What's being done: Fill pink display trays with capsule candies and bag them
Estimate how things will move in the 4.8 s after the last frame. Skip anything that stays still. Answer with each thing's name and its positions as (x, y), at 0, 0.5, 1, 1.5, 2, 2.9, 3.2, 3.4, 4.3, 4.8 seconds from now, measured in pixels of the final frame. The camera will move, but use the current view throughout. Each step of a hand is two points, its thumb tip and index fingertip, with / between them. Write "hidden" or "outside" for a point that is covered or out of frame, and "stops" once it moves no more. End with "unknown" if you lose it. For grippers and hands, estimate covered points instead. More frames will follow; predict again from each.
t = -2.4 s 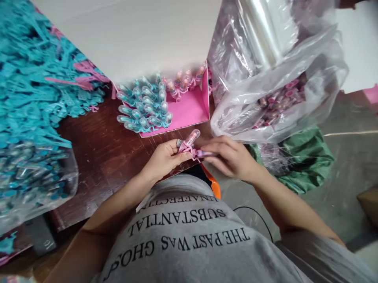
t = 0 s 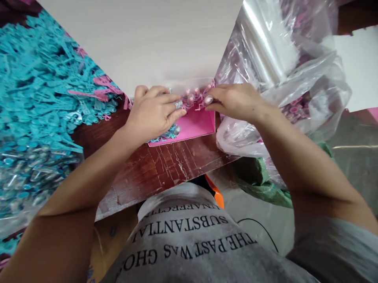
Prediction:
pink plastic candy holder: hidden hidden hidden (94, 98) (139, 157) (187, 175) (191, 168) (183, 162) (190, 165) (183, 164)
clear pink capsule candy: hidden hidden hidden (315, 108) (273, 130) (196, 170) (201, 164) (193, 159) (198, 156) (197, 156)
left hand: (188, 112)/(178, 116) (186, 111)/(178, 118) (116, 93)/(123, 86) (129, 96)/(127, 103) (134, 162)/(140, 157) (189, 175)/(189, 170) (189, 168)/(189, 166) (183, 165)/(183, 159) (198, 171)/(197, 166) (187, 166)/(185, 158)
right hand: (207, 107)/(209, 103) (204, 102)/(211, 98) (201, 100)/(205, 101) (292, 101)/(296, 93) unknown

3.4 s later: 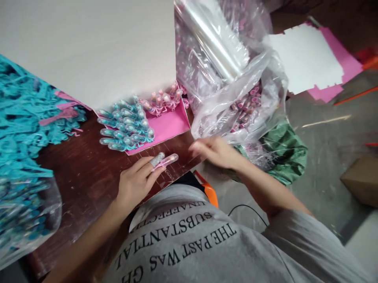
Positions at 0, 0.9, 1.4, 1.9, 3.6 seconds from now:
pink plastic candy holder: (158, 164) (168, 165) (161, 166) (178, 136) (160, 113)
clear pink capsule candy: (170, 160) (175, 156) (173, 157) (195, 130) hidden
clear pink capsule candy: hidden (180, 168) (176, 164) (197, 131) hidden
left hand: (161, 168)/(161, 162) (176, 171)/(176, 166) (166, 168)/(163, 161) (129, 164)/(125, 158) (99, 159)/(107, 157)
right hand: (195, 142)/(200, 153) (181, 172)/(176, 165) (168, 176)/(166, 161) (179, 142)/(165, 136) (231, 107)/(239, 104)

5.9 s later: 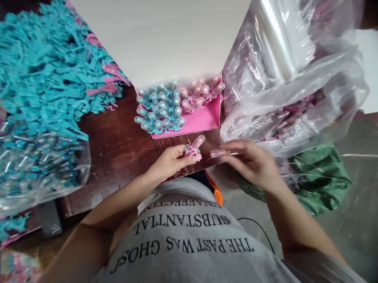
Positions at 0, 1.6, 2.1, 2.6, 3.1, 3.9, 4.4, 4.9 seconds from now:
pink plastic candy holder: (193, 152) (209, 104) (214, 102) stops
pink plastic candy holder: hidden hidden (107, 85) (94, 100) (185, 160) (197, 156) (189, 153) (187, 152)
clear pink capsule candy: (219, 153) (214, 100) (218, 99) (222, 97) stops
clear pink capsule candy: hidden hidden hidden hidden (215, 154) (209, 157) (199, 143) (194, 144)
left hand: (201, 158)/(199, 155) (195, 119)/(194, 108) (119, 83)/(99, 69) (108, 99)/(106, 104) (185, 163)/(185, 165) (197, 159)/(199, 160) (197, 161)/(193, 153) (195, 159)/(192, 156)
right hand: (234, 156)/(229, 147) (207, 106)/(213, 104) (220, 107)/(219, 94) (269, 110)/(271, 108) (222, 161)/(218, 147) (210, 160)/(208, 157) (263, 109)/(262, 109) (250, 118)/(259, 120)

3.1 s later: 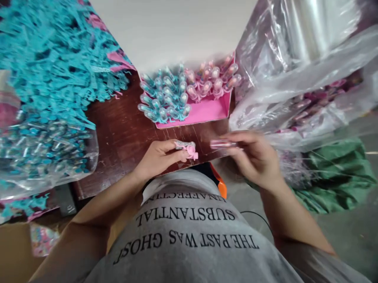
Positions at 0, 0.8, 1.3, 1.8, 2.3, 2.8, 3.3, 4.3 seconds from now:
pink plastic candy holder: (190, 151) (203, 147) (195, 144) (192, 143) (196, 146) (191, 145) (190, 148) (211, 104)
clear pink capsule candy: (223, 144) (216, 147) (205, 133) (200, 135) (205, 136) (203, 138) (202, 140) (223, 98)
clear pink capsule candy: hidden hidden hidden hidden (212, 151) (205, 147) (205, 151) (224, 101)
left hand: (190, 154)/(190, 156) (203, 150)/(205, 150) (204, 152)/(199, 144) (201, 150)/(198, 147) (203, 152)/(201, 150) (195, 149)/(189, 151) (196, 156)/(191, 155) (147, 137)/(150, 136)
right hand: (230, 152)/(227, 137) (218, 150)/(215, 147) (281, 96)/(278, 97) (264, 107)/(275, 109) (209, 157)/(203, 148) (205, 145)/(207, 144) (248, 148)/(246, 147) (217, 106)/(218, 99)

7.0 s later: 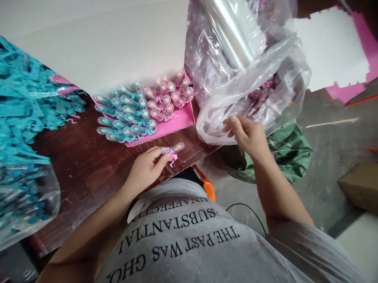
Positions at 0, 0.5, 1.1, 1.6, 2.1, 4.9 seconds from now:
pink plastic candy holder: (172, 156) (174, 154) (177, 159) (172, 156) (186, 111) (187, 108)
clear pink capsule candy: (178, 147) (178, 144) (181, 146) (178, 143) (197, 107) hidden
clear pink capsule candy: hidden hidden (194, 158) (188, 156) (200, 108) (194, 103)
left hand: (172, 153)/(173, 157) (180, 160)/(177, 157) (184, 162)/(183, 160) (181, 160)/(178, 159) (166, 122)/(166, 127) (70, 138)/(65, 129)
right hand: (225, 117)/(218, 124) (221, 120)/(221, 115) (194, 167)/(187, 159) (187, 168)/(182, 141) (193, 107)/(197, 105) (165, 153)/(149, 146)

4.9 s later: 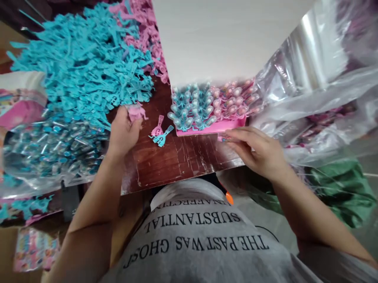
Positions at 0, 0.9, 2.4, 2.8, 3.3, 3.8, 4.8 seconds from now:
pink plastic candy holder: (136, 112) (217, 157) (223, 163) (226, 154) (225, 151) (220, 148) (235, 122)
clear pink capsule candy: (227, 139) (232, 156) (231, 158) (234, 145) (232, 140) (232, 144) (229, 117)
clear pink capsule candy: hidden hidden hidden hidden (246, 154) (235, 151) hidden
left hand: (145, 112)/(144, 105) (218, 159)/(220, 158) (225, 159)/(220, 167) (234, 160)/(226, 158) (235, 156)/(228, 155) (222, 152)/(215, 153) (159, 123)/(159, 122)
right hand: (230, 146)/(222, 135) (232, 160)/(226, 153) (271, 160)/(271, 145) (309, 130)/(308, 129) (246, 161)/(244, 151) (227, 167)/(229, 140) (231, 122)/(232, 122)

